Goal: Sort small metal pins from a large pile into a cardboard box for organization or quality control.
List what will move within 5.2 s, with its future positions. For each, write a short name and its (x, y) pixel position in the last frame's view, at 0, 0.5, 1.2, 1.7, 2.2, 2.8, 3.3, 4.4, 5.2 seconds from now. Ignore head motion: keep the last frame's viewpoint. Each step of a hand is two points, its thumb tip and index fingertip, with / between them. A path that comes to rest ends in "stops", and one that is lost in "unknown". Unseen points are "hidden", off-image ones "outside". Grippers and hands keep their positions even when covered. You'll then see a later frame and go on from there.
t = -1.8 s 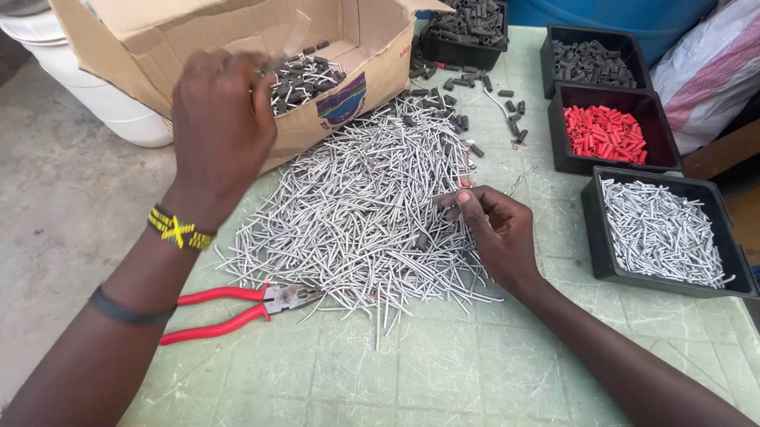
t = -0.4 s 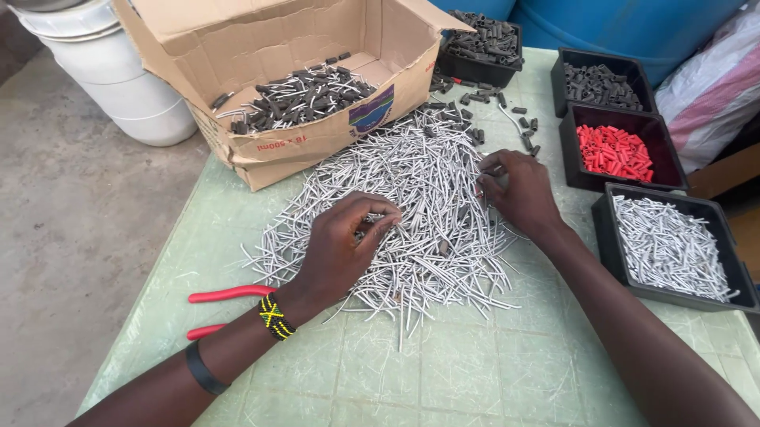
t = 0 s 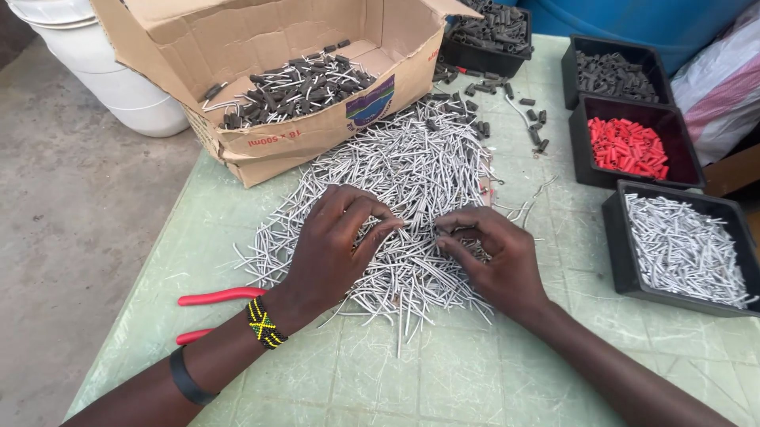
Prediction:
white metal pin: (406, 228) (418, 233) (433, 255) hidden hidden hidden hidden hidden hidden
small black sleeve: (441, 232) (436, 241) (440, 254) (429, 254) (366, 61) hidden hidden hidden hidden
white metal pin: hidden hidden hidden hidden hidden hidden hidden (425, 212) (449, 221)
small black sleeve: hidden hidden hidden hidden hidden hidden (533, 144) (453, 215) (452, 220)
left hand: (396, 217)/(390, 217) (403, 222)/(399, 222) (418, 255)/(414, 247) (408, 253)/(419, 252) (359, 60)/(354, 61) (424, 229)/(426, 212) (412, 223)/(410, 216) (418, 207)/(419, 211) (443, 237)/(454, 217)
right hand: (435, 240)/(440, 220) (433, 249)/(438, 229) (425, 261)/(441, 229) (423, 273)/(442, 216) (475, 221)/(463, 203) (530, 165)/(532, 131) (535, 158)/(529, 150) (450, 222)/(448, 204) (454, 225)/(456, 213)

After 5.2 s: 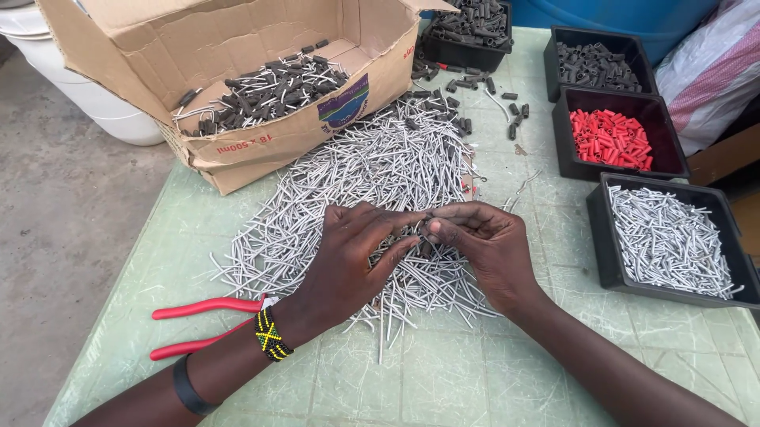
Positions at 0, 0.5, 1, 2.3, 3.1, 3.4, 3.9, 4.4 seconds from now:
white metal pin: (422, 223) (415, 232) (398, 222) hidden hidden hidden hidden hidden
small black sleeve: (430, 221) (423, 226) (413, 226) hidden hidden hidden hidden hidden
white metal pin: hidden hidden hidden hidden hidden (401, 244) (415, 258) (395, 275)
small black sleeve: hidden hidden hidden hidden (435, 277) (434, 261) (435, 258) (421, 274)
left hand: (416, 239)/(426, 218) (412, 233)/(415, 229) (399, 224)/(411, 208) (382, 250)/(384, 237) (369, 242)/(374, 236) (377, 245)/(393, 240) (397, 258)/(396, 263) (404, 275)/(394, 268)
right hand: (431, 226)/(434, 213) (425, 231)/(426, 215) (422, 238)/(419, 220) (502, 129)/(495, 126) (428, 281)/(436, 272) (446, 271)/(446, 257) (443, 264)/(443, 249) (433, 281)/(428, 268)

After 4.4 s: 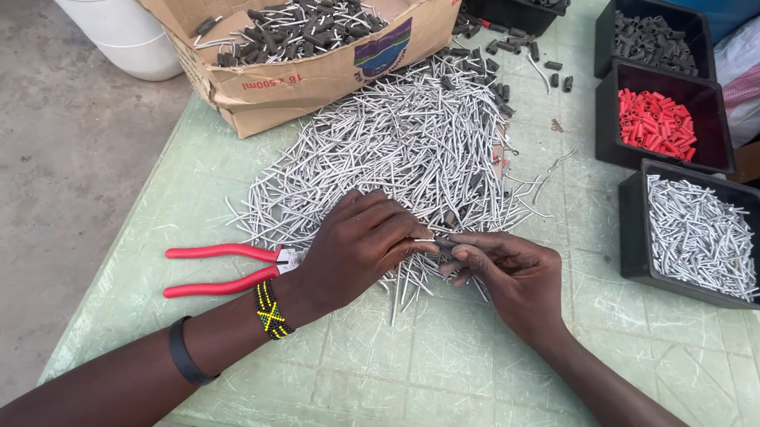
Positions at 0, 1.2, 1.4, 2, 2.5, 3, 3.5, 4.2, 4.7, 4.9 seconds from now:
small black sleeve: (444, 243) outside hidden hidden hidden hidden hidden hidden hidden hidden
white metal pin: hidden hidden hidden hidden hidden hidden (452, 149) (467, 169) hidden hidden
small black sleeve: hidden hidden hidden hidden hidden (490, 169) (483, 173) (480, 172) (470, 184) hidden
left hand: (433, 241)/(423, 233) outside (423, 121)/(438, 110) (446, 158)/(460, 140) (452, 157)/(452, 143) (445, 155)/(433, 153) (439, 147)/(431, 153) (455, 175)/(445, 173) (450, 181)/(465, 179) (461, 143)/(466, 141)
right hand: (456, 251)/(452, 237) (472, 219)/(466, 210) (494, 182)/(492, 170) (511, 112)/(501, 102) (478, 186)/(472, 169) (492, 167)/(497, 153) (483, 174)/(492, 162) (478, 177)/(484, 159) (480, 185)/(474, 167) (502, 171)/(486, 158)

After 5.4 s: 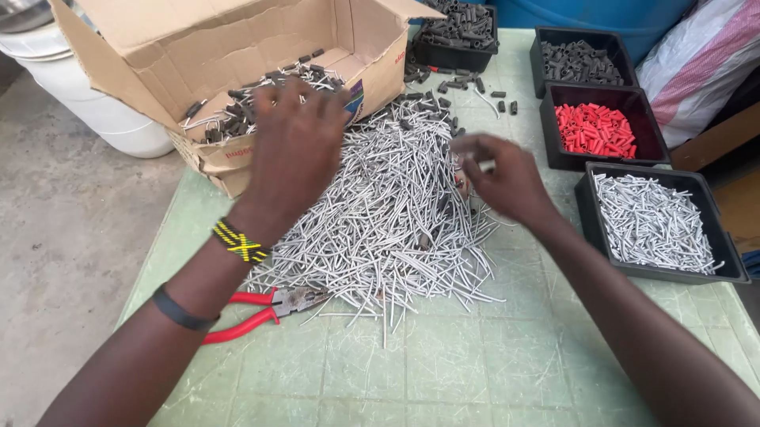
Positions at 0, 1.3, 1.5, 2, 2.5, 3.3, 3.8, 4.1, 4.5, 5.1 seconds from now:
white metal pin: hidden hidden (404, 200) (410, 217) (419, 221) hidden hidden hidden hidden hidden
small black sleeve: hidden (452, 205) (451, 202) (451, 207) (440, 220) hidden hidden hidden hidden hidden
white metal pin: hidden hidden hidden hidden hidden hidden hidden hidden (408, 210) (421, 200)
small black sleeve: hidden hidden hidden hidden hidden hidden hidden hidden (473, 188) (449, 202)
left hand: (346, 114)/(345, 89) (401, 157)/(393, 162) (398, 209)/(389, 214) (399, 221)/(392, 224) (408, 225)/(404, 224) (398, 156)/(409, 156) (386, 189)/(392, 159) (407, 222)/(408, 211) (409, 214)/(407, 193) (404, 194)/(394, 186)
right hand: (462, 162)/(452, 147) (454, 216)/(460, 199) (449, 209)/(455, 191) (455, 208)/(450, 196) (447, 223)/(445, 210) (463, 215)/(454, 200) (464, 206)/(457, 199) (489, 193)/(473, 177) (476, 189)/(475, 181) (450, 206)/(448, 196)

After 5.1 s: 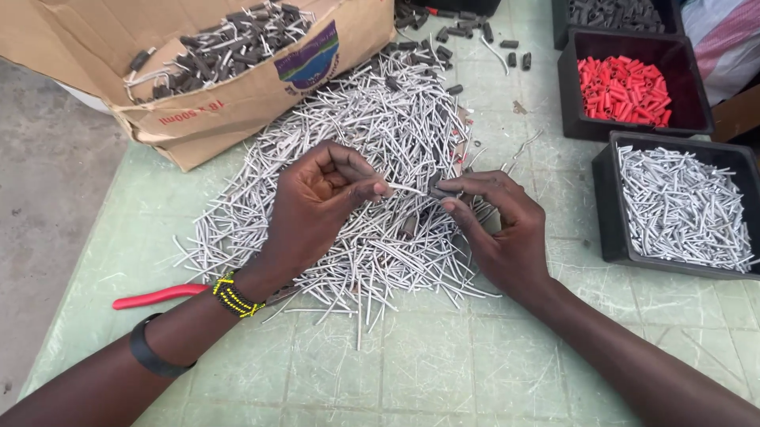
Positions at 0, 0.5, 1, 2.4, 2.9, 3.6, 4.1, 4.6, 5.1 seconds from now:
white metal pin: (406, 189) (408, 187) (403, 210) hidden hidden hidden hidden hidden hidden
small black sleeve: (442, 192) (455, 186) (421, 209) hidden hidden hidden hidden hidden hidden
left hand: (386, 181)/(374, 170) (376, 177)/(366, 173) (398, 212)/(382, 207) (363, 131)/(375, 115) (388, 112)/(390, 107) (408, 163)/(397, 145) (384, 201)/(403, 190) (404, 213)/(399, 196) (403, 216)/(403, 204)
right hand: (443, 197)/(440, 184) (456, 184)/(451, 172) (434, 212)/(435, 194) (468, 127)/(452, 104) (464, 107)/(453, 97) (448, 221)/(450, 204) (441, 227)/(437, 205) (448, 218)/(457, 200) (451, 218)/(452, 197)

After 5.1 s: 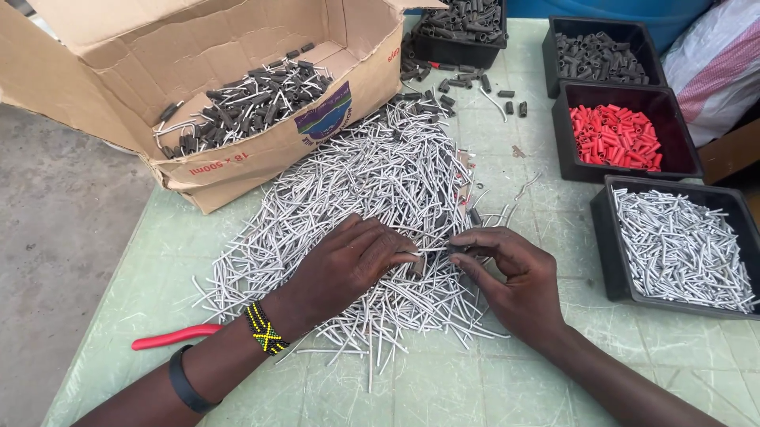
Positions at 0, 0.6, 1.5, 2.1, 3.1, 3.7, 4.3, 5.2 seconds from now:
white metal pin: (431, 249) (423, 260) (446, 260) hidden hidden hidden hidden hidden
small black sleeve: (457, 248) (435, 262) (451, 257) hidden hidden hidden hidden hidden
small black sleeve: hidden hidden hidden hidden (491, 150) (430, 246) (448, 244) (453, 237)
left hand: (413, 255)/(413, 244) (415, 268)/(427, 249) (412, 255)/(433, 246) (365, 216)/(380, 207) (397, 281)/(393, 279) (399, 249)/(430, 236) (419, 246)/(439, 232) (412, 243)/(417, 234)
right hand: (456, 256)/(458, 237) (449, 271)/(448, 256) (456, 265)/(455, 245) (498, 125)/(484, 105) (503, 156)/(495, 147) (431, 270)/(422, 251) (448, 251)/(443, 232) (456, 244)/(451, 226)

